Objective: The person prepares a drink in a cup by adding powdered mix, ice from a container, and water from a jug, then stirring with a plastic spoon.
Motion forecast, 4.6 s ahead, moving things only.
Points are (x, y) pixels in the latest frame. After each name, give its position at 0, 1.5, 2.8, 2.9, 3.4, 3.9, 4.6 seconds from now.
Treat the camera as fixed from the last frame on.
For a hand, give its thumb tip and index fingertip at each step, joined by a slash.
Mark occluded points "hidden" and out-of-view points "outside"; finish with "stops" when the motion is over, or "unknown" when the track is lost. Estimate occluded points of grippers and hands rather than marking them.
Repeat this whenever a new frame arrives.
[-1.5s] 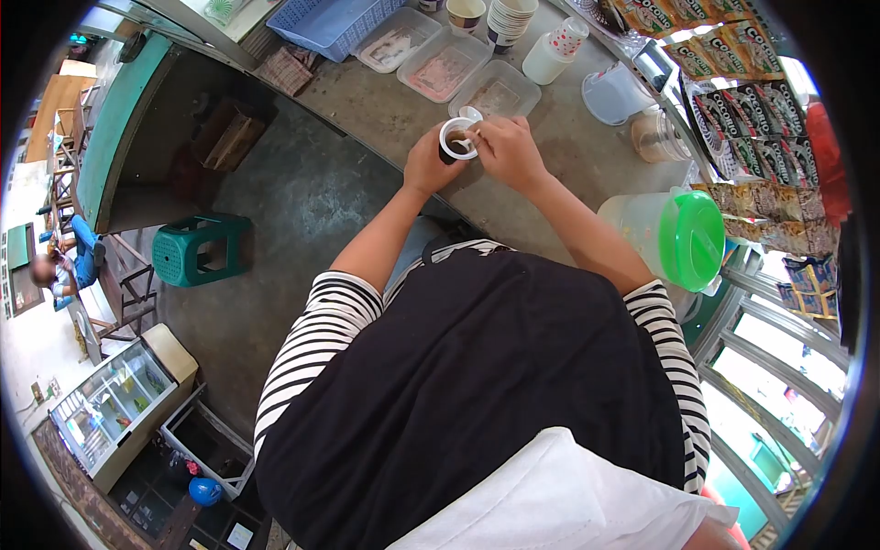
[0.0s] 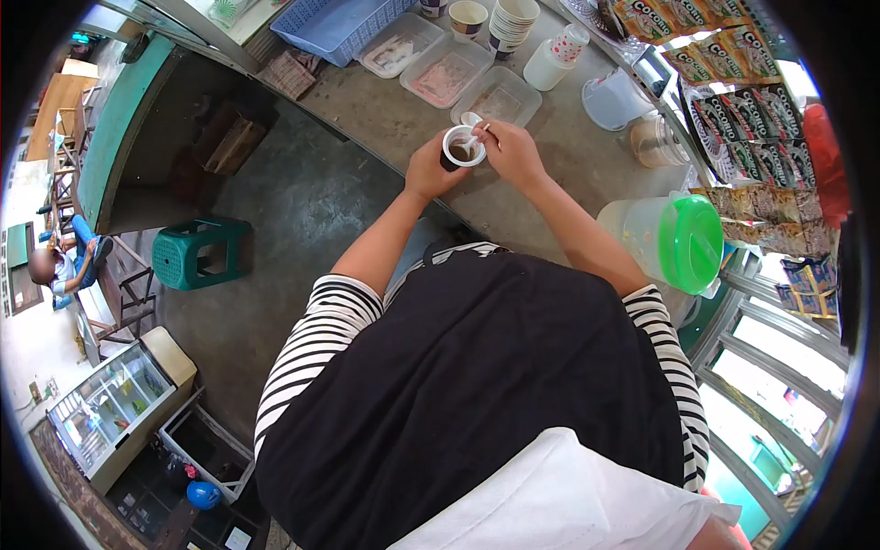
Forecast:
dark paper cup with white rim: (462, 148) (425, 133) stops
small white plastic stirring spoon: (473, 140) (432, 132) (432, 128) (434, 130) (424, 129) (435, 128) (424, 134)
left hand: (472, 165)/(460, 132) (430, 155)/(428, 120) stops
right hand: (478, 133)/(480, 134) (440, 122)/(443, 123) (439, 116)/(440, 117) (438, 118)/(440, 119) (427, 119)/(425, 118) (444, 119)/(446, 123) (431, 125)/(429, 124)

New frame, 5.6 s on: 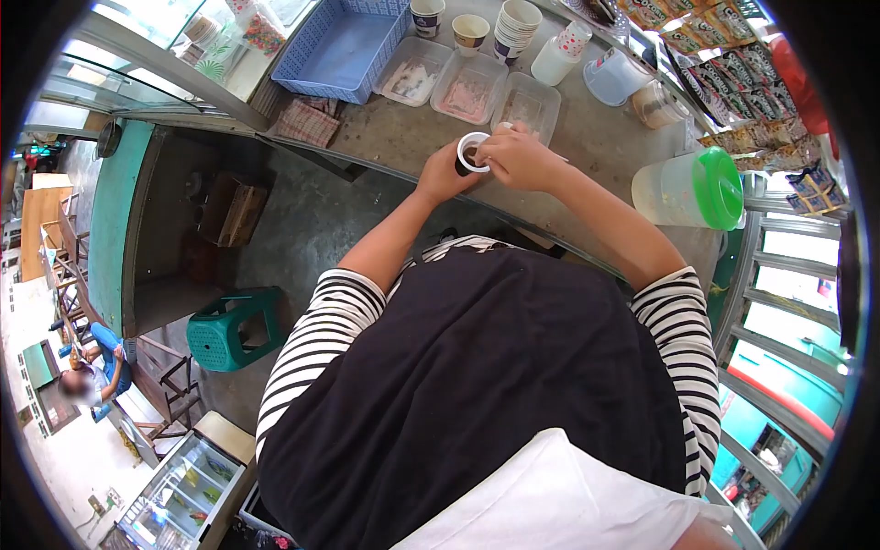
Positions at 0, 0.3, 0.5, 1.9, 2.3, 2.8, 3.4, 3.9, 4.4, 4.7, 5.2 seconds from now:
dark paper cup with white rim: (473, 153) (477, 153) (475, 154) (465, 161) (464, 162) (477, 153) (524, 175) (599, 198) (598, 199) (601, 201) (592, 195)
small white plastic stirring spoon: (481, 158) (484, 153) (484, 154) hidden hidden (485, 146) (542, 170) (614, 190) (606, 178) (599, 179) (583, 178)
clear water jug with green lid: (689, 190) (689, 190) (689, 190) (689, 190) (689, 190) (689, 190) (689, 190) (689, 190) (689, 177) (678, 171) (662, 166)
left hand: (483, 174)/(475, 143) (484, 172)/(476, 142) (483, 172)/(476, 142) (482, 173)/(469, 151) (479, 174)/(472, 147) (484, 172)/(475, 142) (538, 194)/(526, 160) (607, 215)/(599, 184) (599, 215)/(590, 185) (603, 218)/(595, 189) (604, 209)/(588, 179)
right hand: (490, 164)/(484, 166) (494, 152)/(486, 153) (483, 160)/(482, 159) (458, 139)/(456, 141) (466, 160)/(456, 155) (490, 135)/(487, 136) (580, 154)/(578, 130) (729, 230)/(721, 213) (736, 181)/(728, 172) (726, 163)/(711, 153) (714, 152)/(695, 138)

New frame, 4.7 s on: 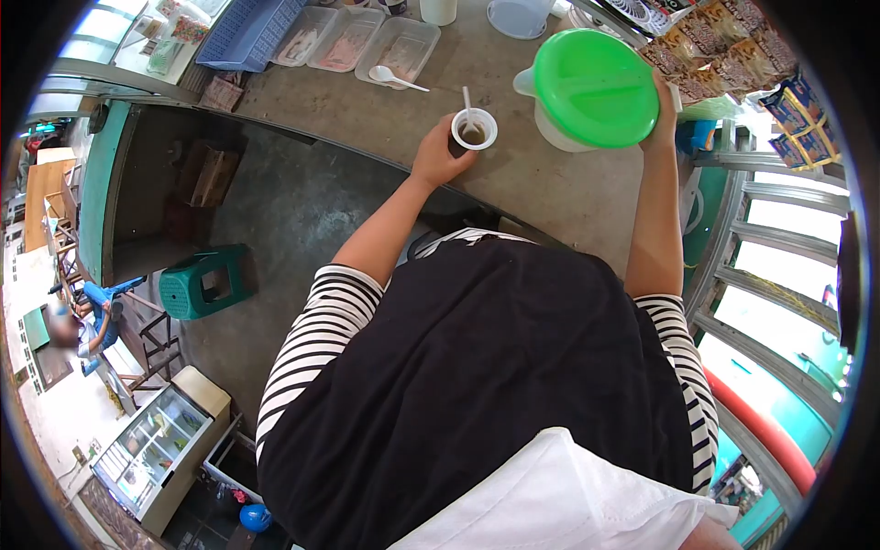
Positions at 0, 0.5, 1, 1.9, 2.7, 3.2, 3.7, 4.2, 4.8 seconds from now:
small white plastic stirring spoon: (467, 106) (447, 106) (451, 111) (457, 124) (447, 137) (447, 140) stops
clear water jug with green lid: (593, 94) (559, 84) (618, 108) (573, 110) (542, 109) (535, 109) stops
right hand: (653, 72)/(632, 64) (616, 48)/(593, 40) (677, 88)/(655, 74) (626, 77)/(607, 71) (561, 69)/(547, 60) (546, 67)/(537, 54) (540, 67)/(531, 56) (547, 68)/(538, 59) (551, 65)/(540, 54)

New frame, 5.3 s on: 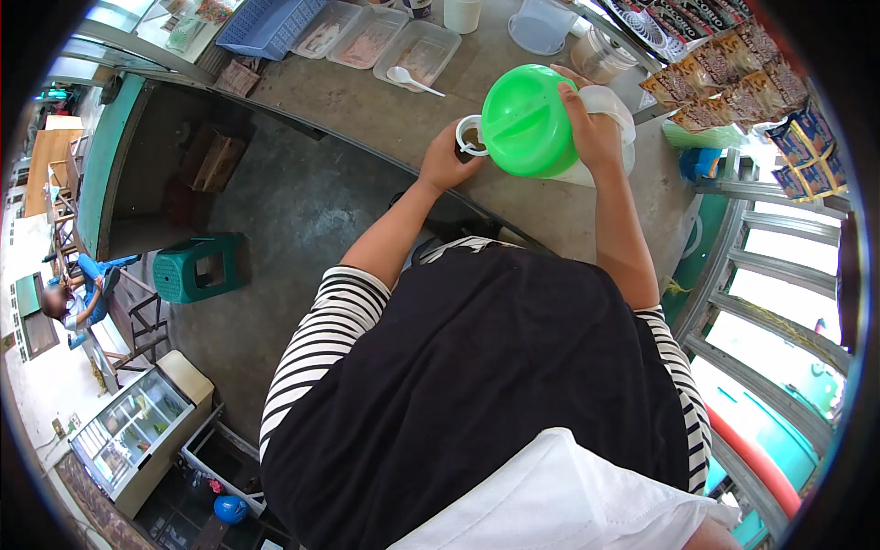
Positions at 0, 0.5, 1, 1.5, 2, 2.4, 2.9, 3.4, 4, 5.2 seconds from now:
small white plastic stirring spoon: (467, 147) (468, 147) (471, 146) (475, 148) (476, 148) (479, 148) (473, 133) (472, 136) (473, 119) (467, 117)
clear water jug with green lid: (547, 122) (554, 121) (551, 121) (573, 120) (644, 143) (653, 159) (650, 166) stops
left hand: (483, 153)/(475, 121) (484, 153)/(475, 120) (483, 153)/(471, 119) (485, 151)/(470, 120) (486, 155)/(472, 121) (489, 153)/(479, 124) (474, 143)/(477, 111) (457, 143)/(469, 119) stops
right hand: (562, 85)/(555, 71) (578, 83)/(564, 73) (573, 84)/(564, 73) (616, 84)/(596, 72) (708, 150)/(694, 132) (715, 180)/(702, 156) (633, 211)/(638, 210) (465, 133)/(469, 125) (478, 115)/(480, 114) (477, 119)/(472, 114)

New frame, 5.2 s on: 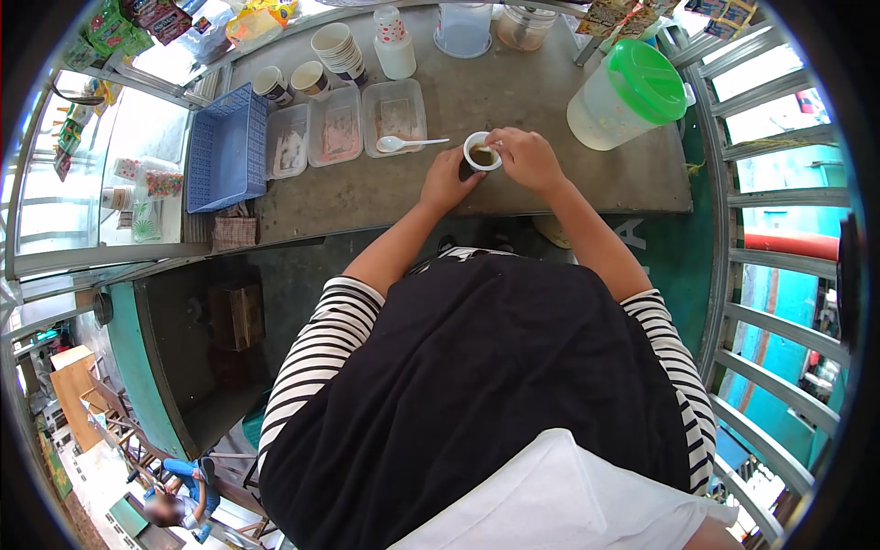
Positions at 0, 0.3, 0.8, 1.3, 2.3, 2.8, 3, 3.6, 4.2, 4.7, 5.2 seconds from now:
dark paper cup with white rim: (481, 153) (482, 153) (482, 154) (482, 153) (481, 156) (480, 157) (481, 158) (483, 158) (490, 148) (489, 148) (502, 108)
small white plastic stirring spoon: (487, 147) (486, 146) (483, 148) (485, 147) (484, 149) (487, 143) (486, 149) (481, 150) (490, 143) (495, 141) (516, 92)
right hand: (496, 144)/(489, 142) (494, 142)/(487, 141) (492, 143)/(484, 140) (494, 142)/(488, 138) (495, 145)/(488, 140) (496, 141)/(488, 135) (496, 145)/(488, 140) (484, 142)/(476, 134) (485, 131)/(480, 131) (494, 130)/(488, 131) (516, 73)/(510, 74)

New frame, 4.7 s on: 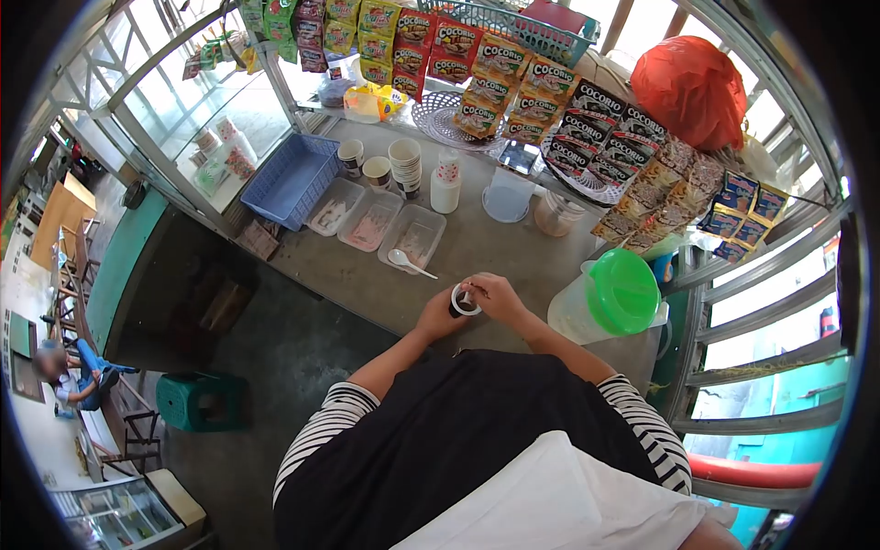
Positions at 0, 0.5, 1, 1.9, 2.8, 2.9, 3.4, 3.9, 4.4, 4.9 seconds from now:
dark paper cup with white rim: (465, 300) (480, 272) (484, 229) (491, 236) (455, 224) (452, 223) (425, 223) (412, 241) (414, 234) (420, 235)
small white plastic stirring spoon: (466, 296) (489, 264) (510, 225) (510, 236) (469, 227) (465, 228) (424, 227) (400, 233) (418, 233) (420, 237)
left hand: (470, 313)/(466, 284) (492, 291)/(483, 260) (502, 251)/(484, 214) (506, 260)/(493, 220) (458, 252)/(462, 213) (452, 251)/(459, 211) (421, 253)/(433, 212) (405, 270)/(423, 225) (410, 263)/(423, 218) (417, 265)/(431, 220)
right hand: (469, 287)/(465, 285) (497, 248)/(494, 248) (527, 221)/(522, 220) (528, 229)/(526, 229) (489, 214)/(483, 219) (489, 211)/(483, 216) (441, 224)/(442, 223) (414, 226)/(414, 227) (434, 229)/(436, 228) (439, 236)/(439, 234)

